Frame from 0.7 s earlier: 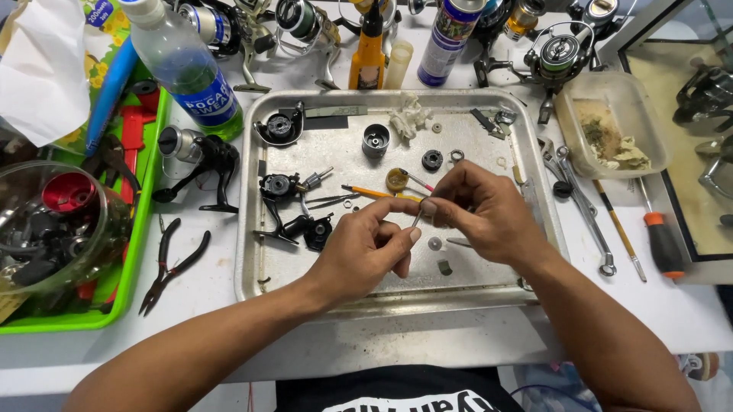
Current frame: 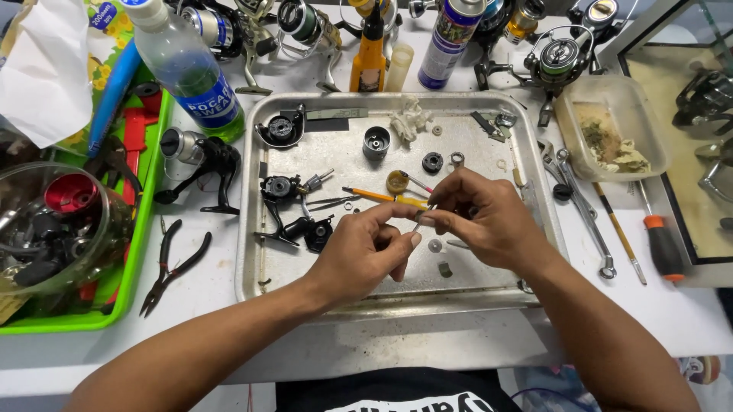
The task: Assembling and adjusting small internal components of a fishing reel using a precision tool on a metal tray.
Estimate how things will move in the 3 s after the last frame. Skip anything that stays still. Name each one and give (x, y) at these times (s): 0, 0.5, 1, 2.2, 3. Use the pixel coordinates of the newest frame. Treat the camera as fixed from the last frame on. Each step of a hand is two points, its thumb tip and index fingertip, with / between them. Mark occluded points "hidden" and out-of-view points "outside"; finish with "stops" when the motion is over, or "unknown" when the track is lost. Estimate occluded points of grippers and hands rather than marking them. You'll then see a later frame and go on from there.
left hand: (414, 240)/(427, 218) (419, 244)/(435, 224) (419, 241)/(437, 223) (404, 223)/(411, 206) (415, 233)/(422, 239)
right hand: (423, 222)/(429, 204) (431, 216)/(433, 204) (429, 218)/(432, 215) (430, 223)/(434, 226) (429, 216)/(424, 214)

